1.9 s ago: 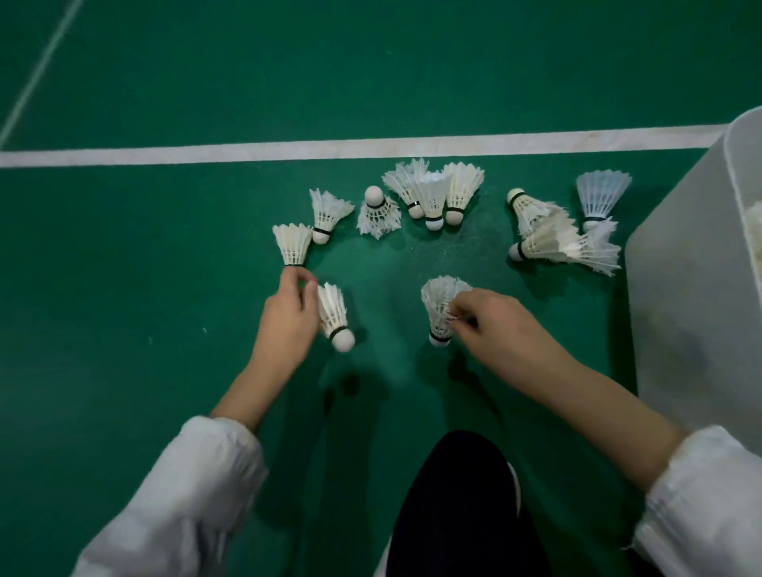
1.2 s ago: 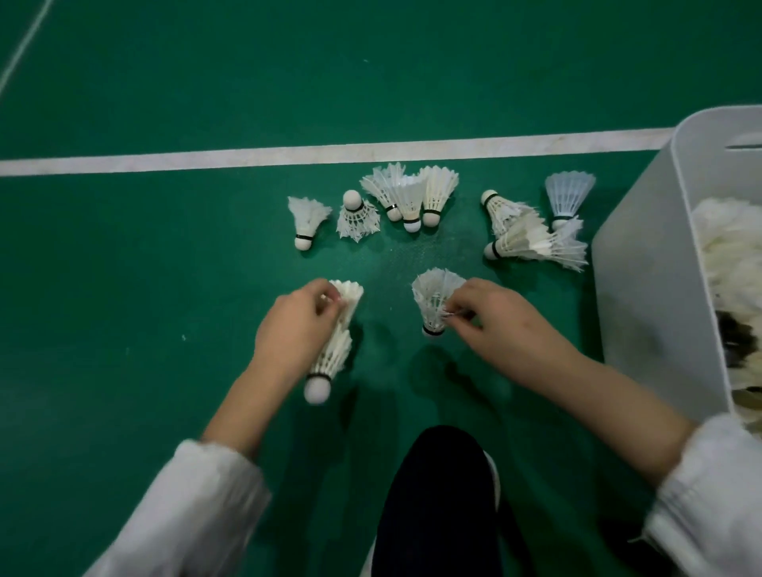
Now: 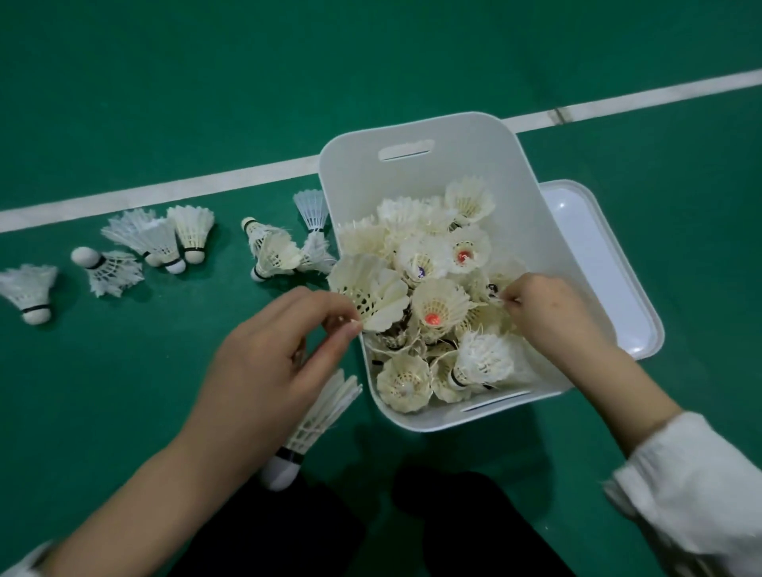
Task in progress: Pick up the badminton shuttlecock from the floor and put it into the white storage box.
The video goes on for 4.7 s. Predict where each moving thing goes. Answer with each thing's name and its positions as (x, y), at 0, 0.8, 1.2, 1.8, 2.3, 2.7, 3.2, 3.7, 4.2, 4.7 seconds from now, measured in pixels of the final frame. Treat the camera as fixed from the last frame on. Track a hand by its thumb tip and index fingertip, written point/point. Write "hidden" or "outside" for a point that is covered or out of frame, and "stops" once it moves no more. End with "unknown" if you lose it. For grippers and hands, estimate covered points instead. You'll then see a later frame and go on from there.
narrow white feather shuttlecock: (312, 428) (342, 444) (376, 313) (378, 310) (402, 373) (389, 374) (389, 375) hidden hidden hidden
cream feather shuttlecock: (368, 292) (434, 275) (475, 260) (443, 299) stops
frayed white shuttlecock: (316, 253) (316, 253) (316, 253) (316, 253) (316, 253) (316, 253) (316, 253) (305, 257) (295, 261) (271, 278)
cream feather shuttlecock: (275, 257) (275, 257) (275, 257) (275, 257) (275, 257) (275, 257) (275, 257) (275, 257) (259, 252) (203, 360)
left hand: (361, 329)/(363, 325) (394, 346)/(405, 308) (376, 346)/(369, 343) (370, 337)/(368, 338) (275, 308)/(282, 308) (275, 340)/(281, 339) (276, 350)/(281, 350) (263, 287)/(262, 275) (245, 264)/(237, 266) (208, 290)/(199, 296)
right hand: (515, 300)/(510, 309) (443, 311)/(427, 306) (469, 276)/(461, 280) (441, 318)/(435, 263) (416, 388)/(407, 384) (402, 396)/(390, 383) (413, 393)/(390, 376) (268, 282)/(286, 261) (288, 272)/(295, 264) (268, 267)/(271, 279)

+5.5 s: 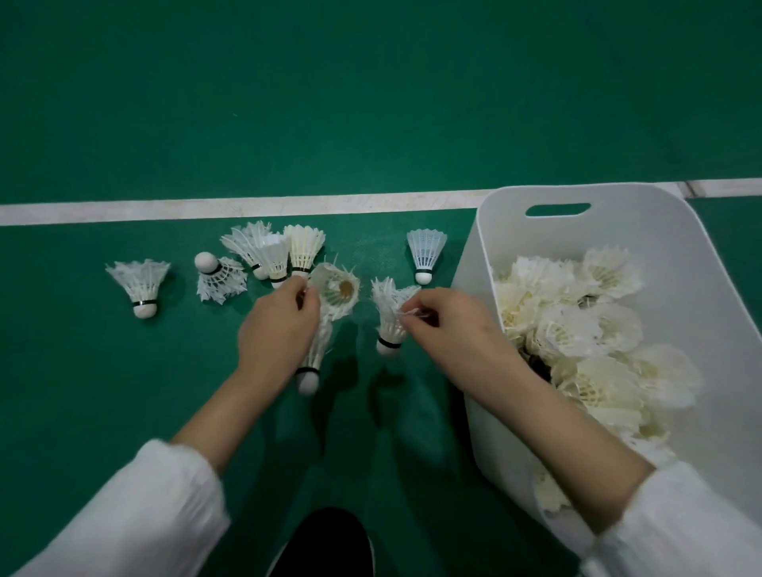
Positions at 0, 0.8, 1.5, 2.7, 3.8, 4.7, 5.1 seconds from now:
frayed white shuttlecock: (391, 314) outside (632, 454) (657, 411) stops
cream feather shuttlecock: (314, 355) (511, 534) (563, 534) (557, 362) (616, 274) (496, 257) (499, 258)
worn feather shuttlecock: (335, 290) (568, 403) (621, 425) (581, 448) (553, 464) stops
bluish plastic shuttlecock: (425, 253) (425, 253) (425, 253) (425, 253) (425, 253) (425, 253) (404, 258)
left hand: (314, 284)/(311, 306) (581, 393)/(536, 424) (632, 420)/(583, 440) (567, 378)/(549, 369) (457, 327)/(462, 318) (356, 322)/(359, 322) (315, 240)/(310, 194)
right hand: (402, 307)/(396, 312) outside (655, 449)/(650, 448) (607, 491)/(587, 483) (642, 291)/(620, 288) (516, 262)/(494, 253) (384, 238)/(381, 224)

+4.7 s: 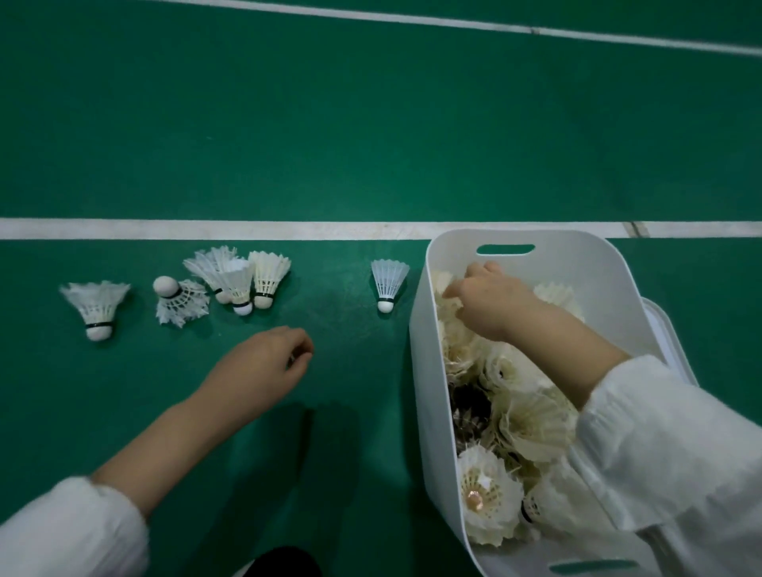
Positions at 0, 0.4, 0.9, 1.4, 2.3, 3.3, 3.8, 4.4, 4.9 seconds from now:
bluish plastic shuttlecock: (388, 283) (364, 287) (329, 293) (288, 300) (512, 323) (529, 358) (544, 369) stops
cream feather shuttlecock: (268, 277) (272, 286) (278, 297) (212, 380) (375, 437) (426, 536) (429, 538) (517, 365) (543, 371)
white shuttlecock with orange center: (238, 285) (238, 285) (238, 285) (238, 285) (407, 309) (490, 366) (502, 375) (582, 344) (577, 364)
left hand: (309, 352)/(312, 351) (276, 267)/(273, 223) (263, 296)/(271, 287) (203, 316)/(202, 312) (400, 367)/(399, 362) (495, 414)/(499, 390) (503, 419)/(509, 398) (534, 414)/(521, 394) (536, 410)/(522, 401)
right hand: (463, 297)/(446, 287) (335, 273)/(336, 258) (377, 287)/(385, 255) (289, 313)/(293, 320) (534, 349)/(519, 354) (536, 370)/(525, 369) (531, 430)/(546, 336) (582, 357)/(575, 358) (598, 423)/(600, 347)

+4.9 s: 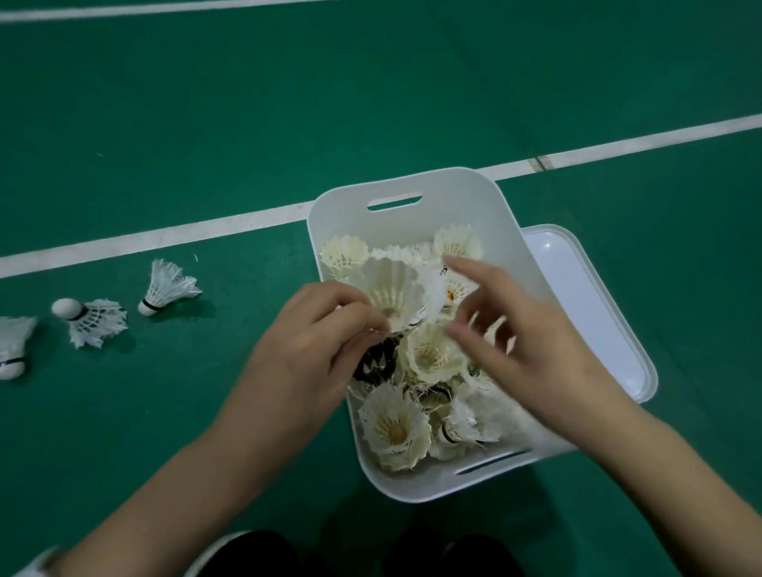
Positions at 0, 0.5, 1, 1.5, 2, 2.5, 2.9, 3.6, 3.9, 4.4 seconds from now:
cream feather shuttlecock: (387, 293) (518, 295) (489, 309) stops
ragged white shuttlecock: (167, 287) (167, 287) (167, 287) (167, 287) (167, 287) (168, 295) (143, 323) (182, 272) (417, 280) (458, 309)
tattered white shuttlecock: (92, 321) (92, 321) (92, 321) (92, 321) (97, 321) (92, 388) (11, 402) (67, 410) (194, 439) (277, 444)
wide white feather shuttlecock: (13, 345) (13, 345) (13, 345) (13, 345) (13, 345) (13, 345) (13, 345) (99, 266) (256, 265) (335, 289)
left hand: (380, 327)/(379, 325) (340, 329)/(342, 328) (273, 353)/(271, 359) (49, 377)/(55, 362) (69, 320)/(62, 313) (72, 394)/(53, 389) outside (68, 291)/(66, 300) (223, 303)/(243, 298) (326, 326)/(332, 318)
right hand: (441, 327)/(431, 259) (531, 308)/(524, 308) (475, 312)/(477, 292) (234, 289)/(239, 286) (149, 322)/(150, 298) (129, 326)/(129, 318) (101, 312)/(98, 291) (153, 268)/(155, 275) (439, 280)/(446, 295) (474, 344)/(476, 358)

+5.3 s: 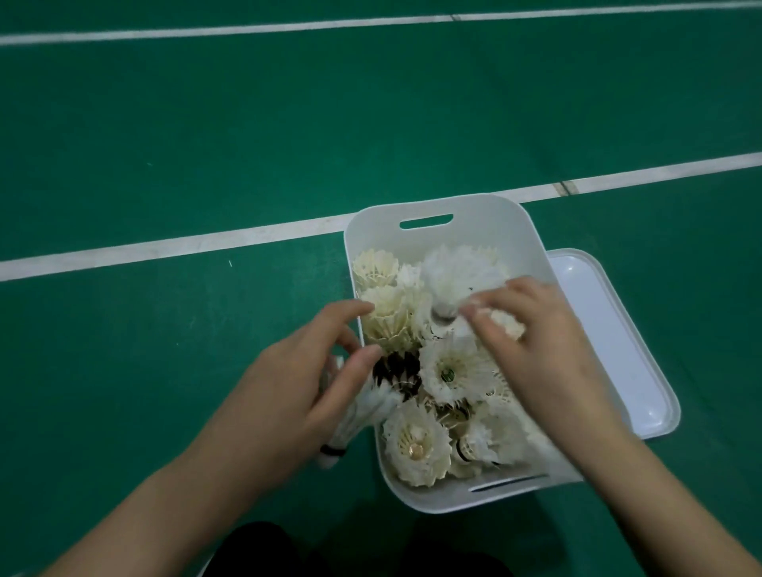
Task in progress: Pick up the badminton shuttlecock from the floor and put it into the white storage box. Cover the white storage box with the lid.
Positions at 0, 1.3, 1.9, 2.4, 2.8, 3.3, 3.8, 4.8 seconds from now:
tattered white shuttlecock: (356, 410) (374, 261) (376, 277) (376, 277) (376, 277) (376, 277) hidden hidden
wide white feather shuttlecock: (458, 280) hidden hidden (405, 297) (405, 297) (405, 297) (405, 297) hidden
white storage box: (470, 352) (470, 352) (469, 342) (418, 332) (424, 335) (427, 326) (439, 352) hidden
white box lid: (617, 343) (617, 343) (617, 343) (617, 343) (597, 351) (637, 229) outside (421, 330)
left hand: (391, 357)/(396, 313) (324, 315)/(322, 322) (347, 305)/(331, 337) (354, 266)/(324, 261) (545, 287)/(519, 291) (539, 296)/(516, 304) (436, 86)/(410, 115) (302, 350)/(306, 334)
right hand: (462, 303)/(450, 304) (381, 275)/(383, 282) (401, 298)/(388, 275) (558, 288)/(544, 276) (521, 386)/(536, 386) (599, 287)/(607, 284) outside (526, 354)/(516, 322)

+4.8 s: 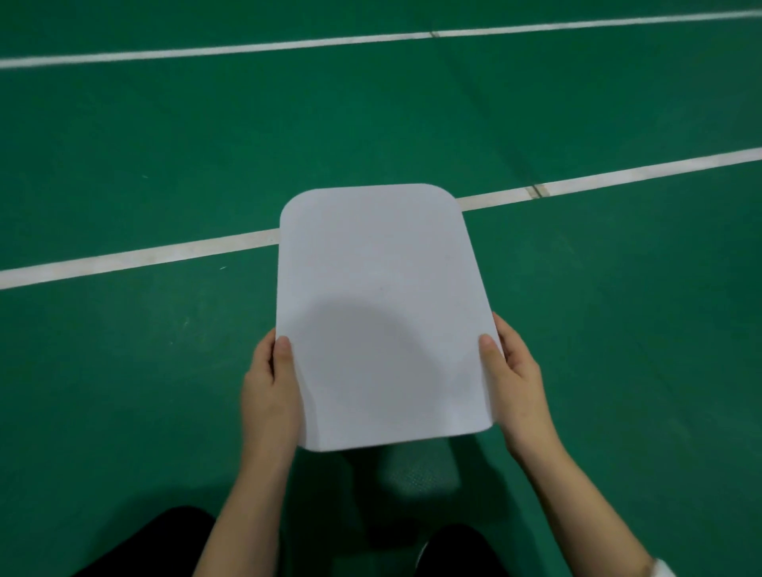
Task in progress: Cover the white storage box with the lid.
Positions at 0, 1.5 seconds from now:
left hand: (282, 337)/(287, 325) (307, 198)/(311, 206)
right hand: (482, 337)/(474, 309) (443, 195)/(441, 195)

